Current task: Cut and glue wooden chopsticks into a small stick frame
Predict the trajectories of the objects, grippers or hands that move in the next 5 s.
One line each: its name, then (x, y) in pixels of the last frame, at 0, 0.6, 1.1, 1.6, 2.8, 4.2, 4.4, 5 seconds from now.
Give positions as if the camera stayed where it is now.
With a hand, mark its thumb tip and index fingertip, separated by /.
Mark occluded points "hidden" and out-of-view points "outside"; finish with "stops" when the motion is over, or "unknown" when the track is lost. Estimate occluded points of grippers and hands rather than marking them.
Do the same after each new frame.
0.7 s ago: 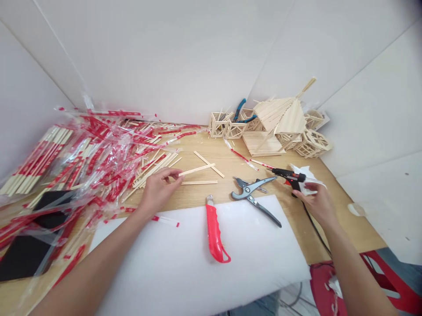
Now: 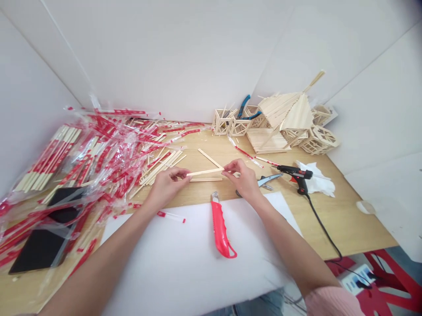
short wooden stick: (205, 172) (203, 169) (203, 170) (205, 174) (205, 178) (203, 179) (195, 181) (188, 182)
short wooden stick: (205, 180) (205, 180) (205, 180) (205, 180) (206, 181) (203, 181) (195, 182) (185, 184)
left hand: (192, 177)/(190, 174) (186, 170)/(186, 166) (182, 172)/(184, 172) (188, 175)/(187, 178) (189, 177)/(188, 178) (192, 184)/(192, 178) (188, 184)/(189, 179) (186, 183)/(187, 182)
right hand: (225, 172)/(229, 168) (225, 173)/(223, 173) (223, 171)/(223, 170) (223, 173)/(225, 175) (223, 176)/(225, 179) (221, 174)/(221, 173) (208, 179)/(203, 176) (193, 182)/(189, 182)

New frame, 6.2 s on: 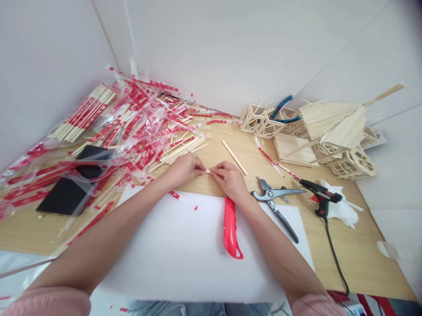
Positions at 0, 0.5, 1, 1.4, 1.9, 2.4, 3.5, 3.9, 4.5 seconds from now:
short wooden stick: (208, 170) (212, 166) (218, 165) (235, 163) (253, 157) (235, 164) (234, 164) (238, 159) (239, 149)
short wooden stick: (208, 172) (212, 168) (218, 167) (236, 164) (254, 159) (236, 165) (236, 165) (240, 161) (241, 149)
left hand: (206, 171)/(206, 172) (208, 156)/(208, 142) (214, 169)/(220, 160) (231, 187)/(231, 174) (226, 181)/(230, 180) (229, 183)/(229, 179) (227, 183)/(226, 182) (229, 180)/(227, 180) (223, 173)/(225, 169)
right hand: (212, 173)/(209, 172) (219, 171)/(214, 167) (224, 172)/(223, 167) (233, 162)/(238, 163) (260, 147)/(258, 151) (238, 157)/(238, 157) (235, 162)/(230, 163) (236, 164)/(228, 163) (242, 161)/(234, 160)

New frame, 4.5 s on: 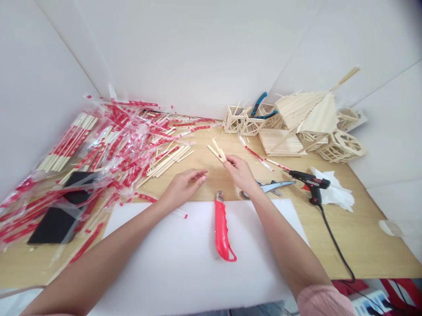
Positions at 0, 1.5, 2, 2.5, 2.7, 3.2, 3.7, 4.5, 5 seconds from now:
short wooden stick: (220, 152) (209, 162) (210, 162) (209, 162) (209, 161) (211, 163) (214, 164) (202, 172) (203, 174)
short wooden stick: (222, 152) hidden hidden hidden hidden hidden hidden (204, 171) (205, 173)
short wooden stick: (218, 157) (218, 157) (218, 157) (218, 157) (218, 157) (218, 157) (218, 157) (220, 158) (209, 163)
right hand: (224, 163)/(217, 163) (217, 170)/(212, 163) (218, 169)/(213, 163) (217, 170)/(212, 163) (217, 170)/(212, 163) (217, 170)/(213, 163) (220, 168)/(219, 167) (229, 164)/(230, 163) (217, 169)/(215, 172)

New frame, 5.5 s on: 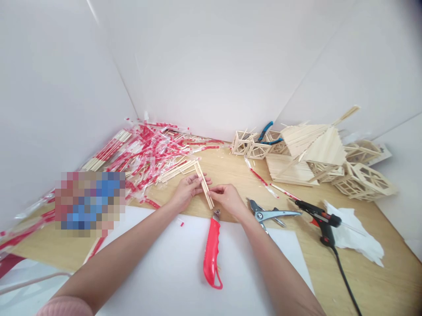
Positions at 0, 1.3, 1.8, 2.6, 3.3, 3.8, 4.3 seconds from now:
short wooden stick: (203, 187) (202, 186) (204, 186) (194, 179) hidden hidden hidden
short wooden stick: (204, 186) (204, 186) (205, 186) (195, 180) hidden hidden hidden
short wooden stick: (205, 183) (206, 185) (207, 185) (226, 184) (221, 195) (217, 192) (212, 183)
left hand: (203, 179)/(206, 175) (204, 180)/(207, 176) (205, 181)/(207, 176) (197, 181)/(198, 180) unknown
right hand: (208, 193)/(207, 194) (205, 197)/(207, 199) (204, 197)/(206, 199) (230, 191)/(227, 188) (228, 201)/(223, 201) (231, 197)/(222, 196) (222, 189)/(216, 186)

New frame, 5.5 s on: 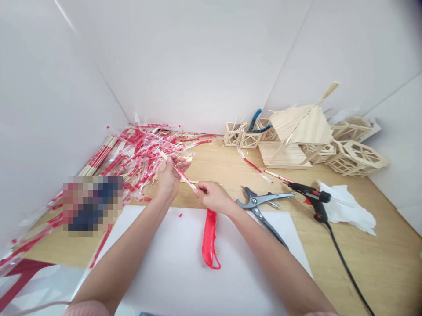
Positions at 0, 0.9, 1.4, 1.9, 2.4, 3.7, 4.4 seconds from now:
pair of long wooden chopsticks: (179, 172) (285, 152) (240, 163) (195, 148) (202, 155) (167, 133) (133, 120)
red and clear chopstick wrapper: (177, 170) (159, 146) hidden hidden hidden hidden hidden
left hand: (174, 156)/(178, 159) (167, 150)/(169, 152) (230, 175)/(233, 171) (200, 150)/(201, 149) (197, 149)/(198, 146) (160, 128)/(162, 125) (144, 120)/(145, 116)
right hand: (194, 190)/(198, 198) (329, 138)/(315, 149) (253, 146)/(246, 158) (205, 175)/(206, 174) (226, 175)/(223, 176) unknown

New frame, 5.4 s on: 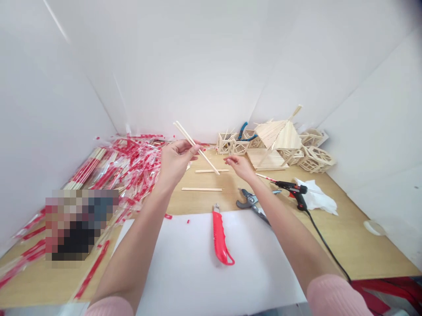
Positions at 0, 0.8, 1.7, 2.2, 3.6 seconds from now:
pair of long wooden chopsticks: (196, 147) (234, 160) (217, 179) (213, 177) (204, 156)
left hand: (202, 147)/(200, 144) (224, 179)/(222, 176) (207, 183)/(203, 188) (206, 179)/(201, 182) (208, 163)/(210, 161)
right hand: (228, 161)/(223, 162) (225, 170)/(222, 170) (234, 173)/(234, 171) (229, 177)/(226, 180) (217, 179)/(213, 179)

